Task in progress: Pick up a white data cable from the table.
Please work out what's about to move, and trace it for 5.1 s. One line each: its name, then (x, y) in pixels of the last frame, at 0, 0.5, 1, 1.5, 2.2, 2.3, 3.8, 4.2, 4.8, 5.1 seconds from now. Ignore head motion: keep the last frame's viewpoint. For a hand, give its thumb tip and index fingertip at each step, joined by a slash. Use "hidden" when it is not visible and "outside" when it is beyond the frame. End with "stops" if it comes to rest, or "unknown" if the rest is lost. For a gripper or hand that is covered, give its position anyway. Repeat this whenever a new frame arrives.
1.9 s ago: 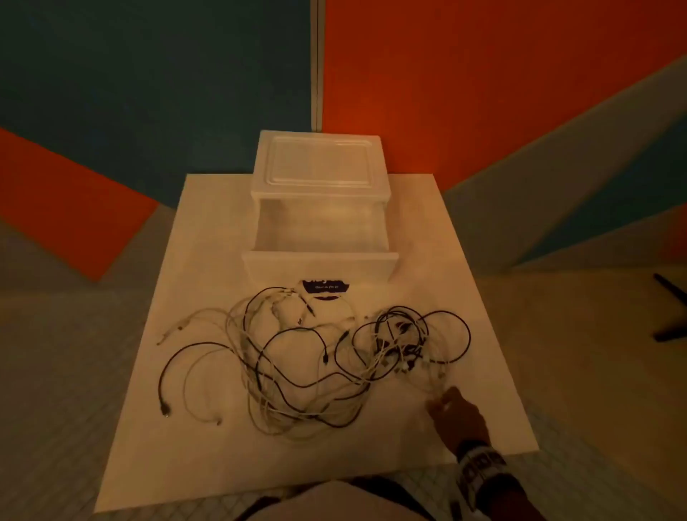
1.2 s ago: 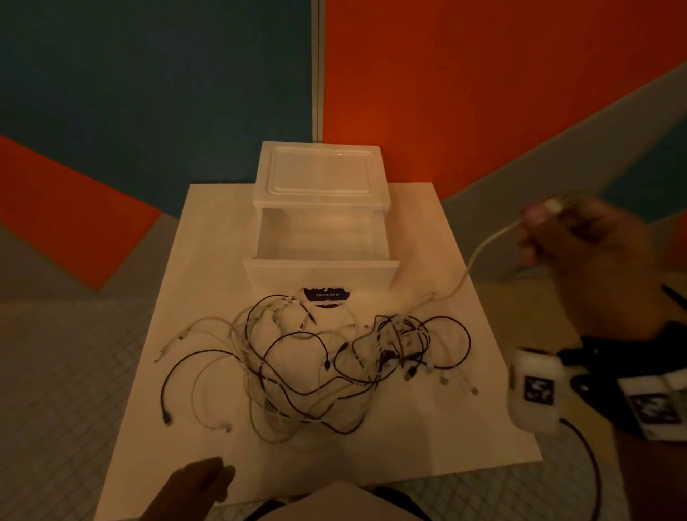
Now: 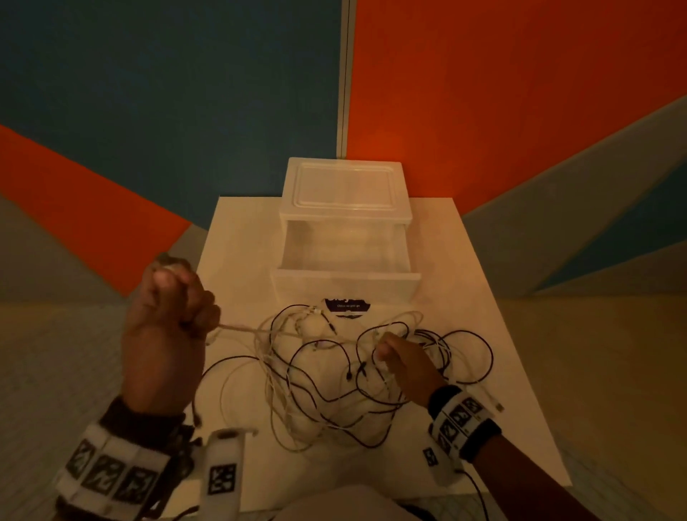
white data cable: (258, 330) (307, 312) (244, 260) (242, 317) (268, 327) (266, 331) hidden (305, 378) (299, 436) (309, 441)
left hand: (171, 269)/(194, 290) (289, 288)/(301, 315) (147, 222)/(141, 241) (173, 254)/(196, 281) (236, 280)/(251, 307) (230, 281)/(247, 307) unknown
right hand: (381, 336)/(377, 356) (314, 352)/(312, 374) (362, 368)/(358, 380) (374, 337)/(363, 332) (440, 314)/(431, 317) (470, 296)/(456, 300) unknown

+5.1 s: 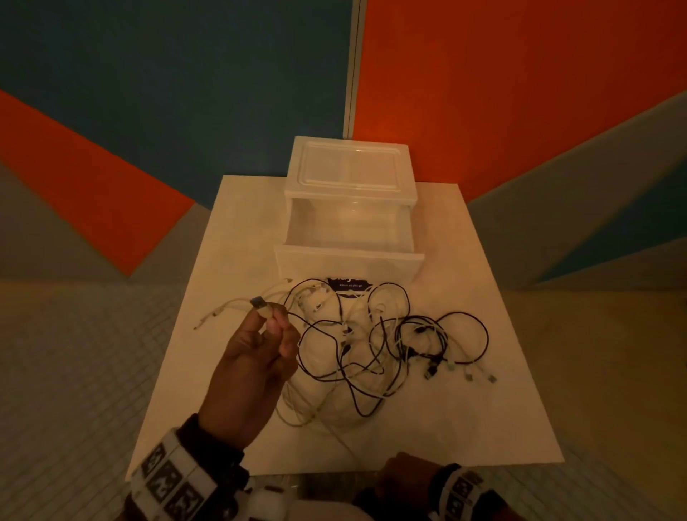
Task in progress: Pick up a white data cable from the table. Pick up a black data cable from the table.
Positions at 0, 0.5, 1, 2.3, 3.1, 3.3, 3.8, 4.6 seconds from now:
white data cable: (311, 406) (294, 408) (291, 400) (306, 401) (309, 403) (307, 401) (270, 363) (266, 338)
white data cable: (472, 363) (472, 363) (479, 345) (319, 297) (307, 301) (294, 297) (309, 291) (291, 267)
left hand: (279, 325)/(288, 330) (293, 337)/(301, 338) (286, 328)/(298, 334) (318, 316)/(334, 295) (304, 309)/(334, 309) (292, 302)/(321, 313) (264, 278)/(277, 305) (261, 257)/(269, 288)
right hand: (379, 481)/(385, 481) (470, 382)/(476, 377) (485, 361)/(485, 359) (325, 306)/(324, 318) (315, 322)/(309, 342) (309, 326)/(303, 346) (364, 312)/(364, 327) (380, 318)/(375, 344)

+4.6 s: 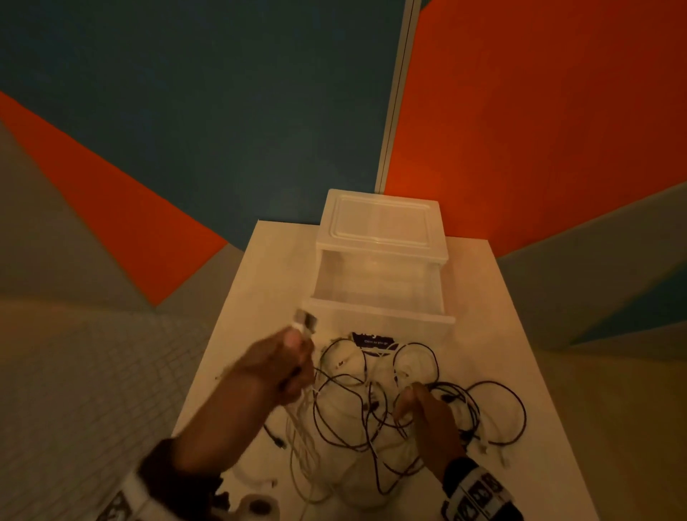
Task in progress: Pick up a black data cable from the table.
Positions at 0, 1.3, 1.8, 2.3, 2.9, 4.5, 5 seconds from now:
white data cable: (298, 428) (299, 452) hidden hidden (296, 513) (302, 503) (301, 489)
white data cable: (349, 395) (370, 453) hidden hidden (306, 520) (305, 503) (303, 489)
white data cable: hidden hidden hidden hidden (493, 469) (480, 419) (494, 384)
right hand: (409, 388)/(403, 419) (470, 361)/(454, 380) unknown

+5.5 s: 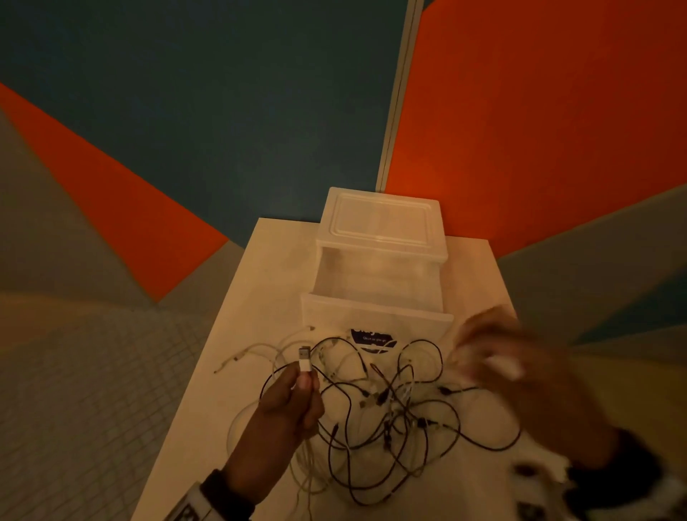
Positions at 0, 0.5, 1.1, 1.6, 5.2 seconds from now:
white data cable: (307, 457) (320, 445) (325, 450) (328, 452) hidden
white data cable: (309, 457) (322, 445) (326, 450) (329, 452) hidden
white data cable: (451, 365) (346, 345) (330, 359) (331, 372) hidden
left hand: (310, 371)/(317, 394) (327, 370)/(347, 368) (331, 376)/(354, 387) (328, 380)/(359, 382) unknown
right hand: (444, 365)/(439, 374) (361, 351)/(349, 356) (341, 384)/(330, 384) (335, 395)/(328, 396) unknown

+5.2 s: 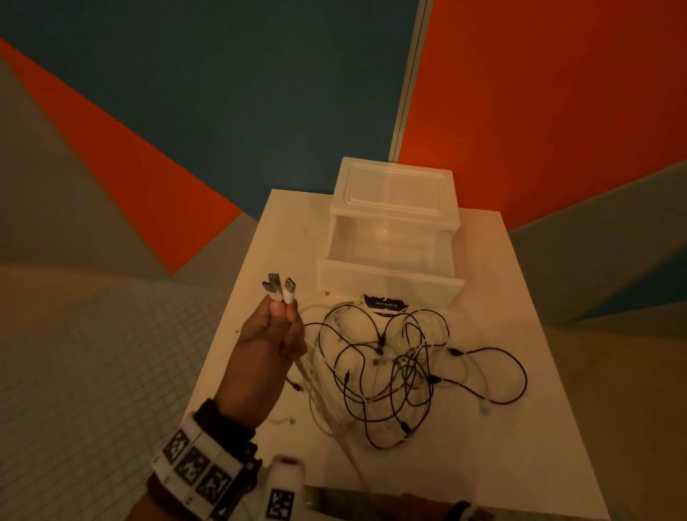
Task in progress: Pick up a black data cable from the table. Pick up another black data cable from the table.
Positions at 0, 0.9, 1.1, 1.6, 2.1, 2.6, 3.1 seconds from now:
white data cable: hidden hidden (289, 427) (286, 414) (328, 391) (347, 393) (349, 406)
white data cable: hidden hidden (291, 427) (288, 414) (330, 391) (349, 393) (351, 406)
white data cable: hidden hidden (291, 427) (288, 414) (332, 391) (351, 393) (353, 406)
black data cable: (397, 371) (397, 371) (397, 371) (420, 295) (403, 318) (352, 341) (355, 354)

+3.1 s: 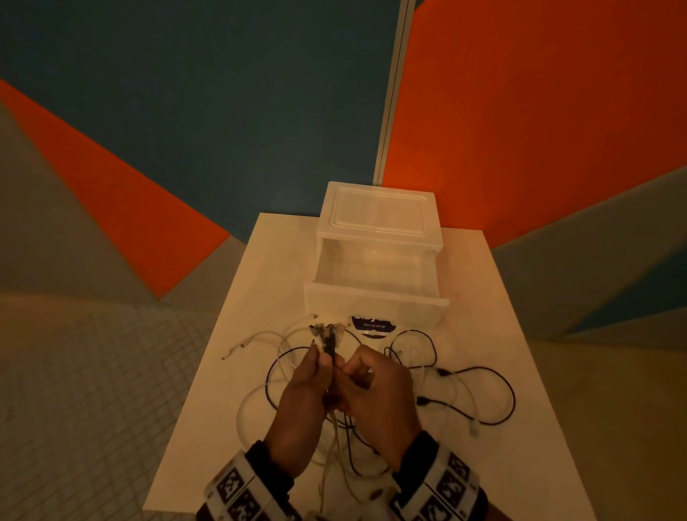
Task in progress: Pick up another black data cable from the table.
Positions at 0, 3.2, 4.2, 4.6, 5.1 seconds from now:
white data cable: (333, 435) (340, 443) (343, 448) (346, 450) (328, 451)
white data cable: (335, 435) (343, 443) (343, 448) (346, 450) (328, 451)
white data cable: (337, 435) (345, 444) (343, 448) (346, 450) (329, 451)
black data cable: (337, 381) (354, 427) (347, 448) (350, 454) (333, 454)
left hand: (328, 357)/(345, 367) (341, 354)/(343, 373) (343, 358)/(345, 374) (333, 366)/(332, 381) (332, 387)/(326, 402)
right hand: (330, 363)/(340, 381) (426, 409)/(403, 391) (351, 490)/(353, 509) (378, 512)/outside (456, 397)/(446, 391)

